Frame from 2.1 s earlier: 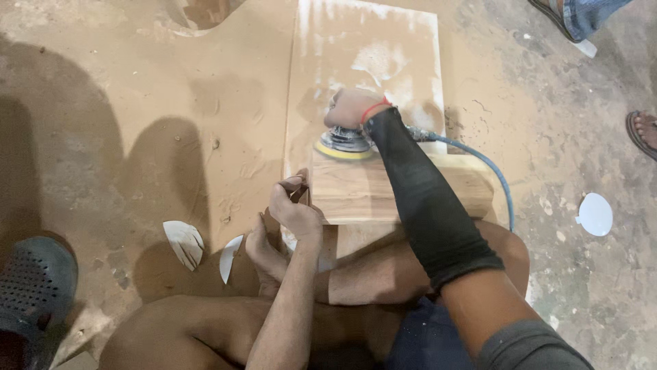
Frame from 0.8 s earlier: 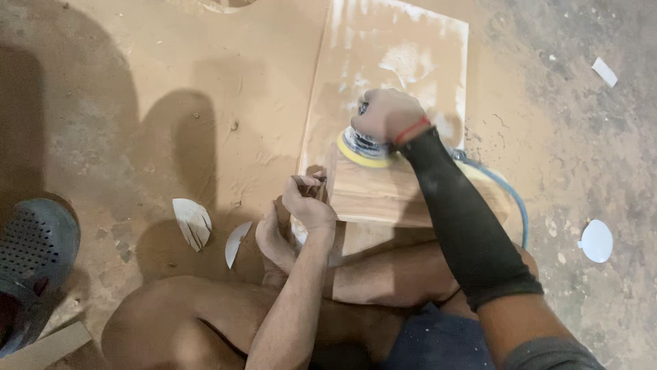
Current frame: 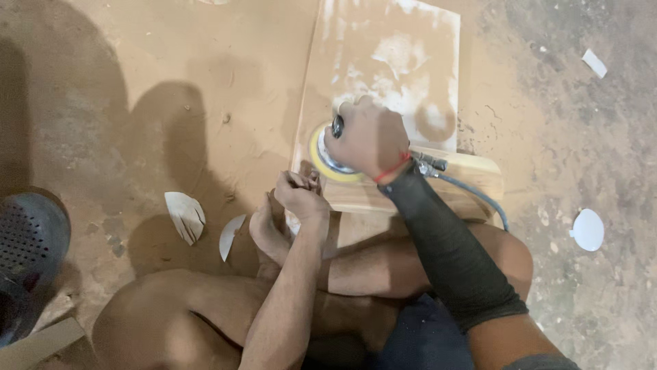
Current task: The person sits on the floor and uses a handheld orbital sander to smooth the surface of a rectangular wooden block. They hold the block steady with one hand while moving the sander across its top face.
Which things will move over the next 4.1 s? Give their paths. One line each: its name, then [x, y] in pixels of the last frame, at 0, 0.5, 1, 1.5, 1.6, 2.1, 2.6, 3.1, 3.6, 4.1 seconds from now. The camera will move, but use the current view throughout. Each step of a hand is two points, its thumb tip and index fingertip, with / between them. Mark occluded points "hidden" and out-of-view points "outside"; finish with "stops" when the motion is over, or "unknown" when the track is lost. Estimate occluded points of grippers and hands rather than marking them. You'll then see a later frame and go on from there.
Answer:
orbital sander with yellow pad: [337, 151] [353, 129] [344, 158] [346, 135] [349, 134] [348, 141] [353, 152] [361, 133] [365, 168] [372, 139]
left hand: [284, 174]/[296, 189] [281, 177]/[300, 195] [278, 176]/[297, 192] [283, 180]/[298, 196] [284, 181]/[298, 196] [280, 177]/[296, 192] [277, 181]/[293, 195] [275, 178]/[295, 192] stops
right hand: [327, 129]/[344, 123] [335, 111]/[347, 109] [336, 131]/[348, 125] [336, 114]/[344, 110] [334, 119]/[343, 116] [336, 122]/[346, 110] [346, 127]/[352, 118] [343, 119]/[350, 116] [359, 156]/[377, 147] [355, 125]/[367, 120]

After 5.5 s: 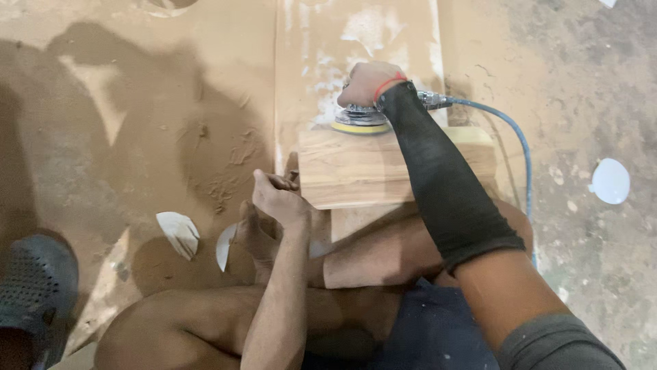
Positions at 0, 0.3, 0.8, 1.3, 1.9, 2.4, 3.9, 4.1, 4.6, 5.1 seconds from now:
orbital sander with yellow pad: [361, 118] [383, 143] [376, 137] [381, 126] [367, 123] [369, 122] [397, 164] [392, 144] [389, 125] [408, 171]
left hand: [254, 174]/[279, 187] [259, 168]/[286, 170] [262, 169]/[287, 178] [266, 159]/[292, 168] [281, 163]/[290, 166] [275, 150]/[288, 159] [266, 170]/[282, 183] [264, 174]/[281, 187] stops
right hand: [346, 102]/[359, 95] [377, 122]/[393, 119] [369, 110]/[382, 103] [375, 101]/[384, 96] [358, 97]/[365, 93] [361, 102]/[375, 94] [389, 152]/[404, 144] [381, 120]/[396, 114] [376, 109]/[382, 96] [403, 160]/[413, 150]

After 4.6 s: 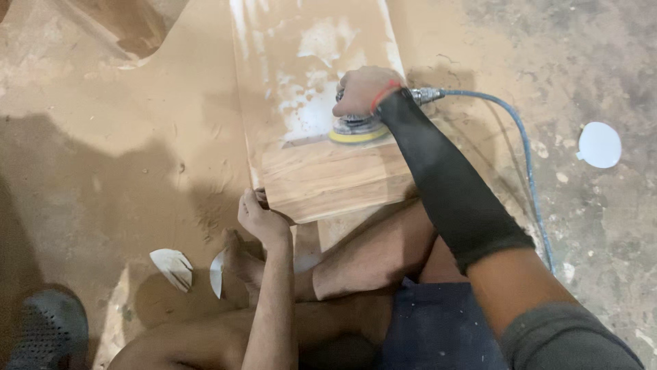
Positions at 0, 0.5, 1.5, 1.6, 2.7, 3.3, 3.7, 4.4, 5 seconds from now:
orbital sander with yellow pad: [357, 125] [369, 167] [382, 158] [386, 170] [399, 154] [383, 126] [400, 142] [398, 126] [414, 148]
left hand: [246, 191]/[264, 202] [247, 193]/[266, 203] [239, 198]/[265, 203] [239, 198]/[264, 204] [238, 200]/[260, 210] [239, 206]/[251, 207] [233, 200]/[251, 210] [235, 200]/[252, 202] [235, 195]/[250, 200]
right hand: [341, 112]/[347, 98] [361, 158]/[370, 146] [372, 148]/[383, 131] [379, 161]/[387, 148] [390, 137]/[400, 126] [366, 113]/[371, 99] [387, 121]/[396, 106] [382, 113]/[392, 99] [407, 131]/[416, 114]

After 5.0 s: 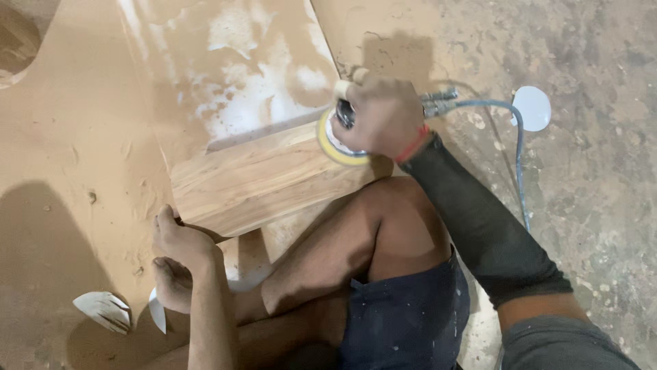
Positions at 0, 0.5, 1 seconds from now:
orbital sander with yellow pad: [345, 133] [342, 117] [336, 116]
right hand: [334, 115]/[342, 95] [325, 100]/[330, 77] [320, 98]/[326, 78]

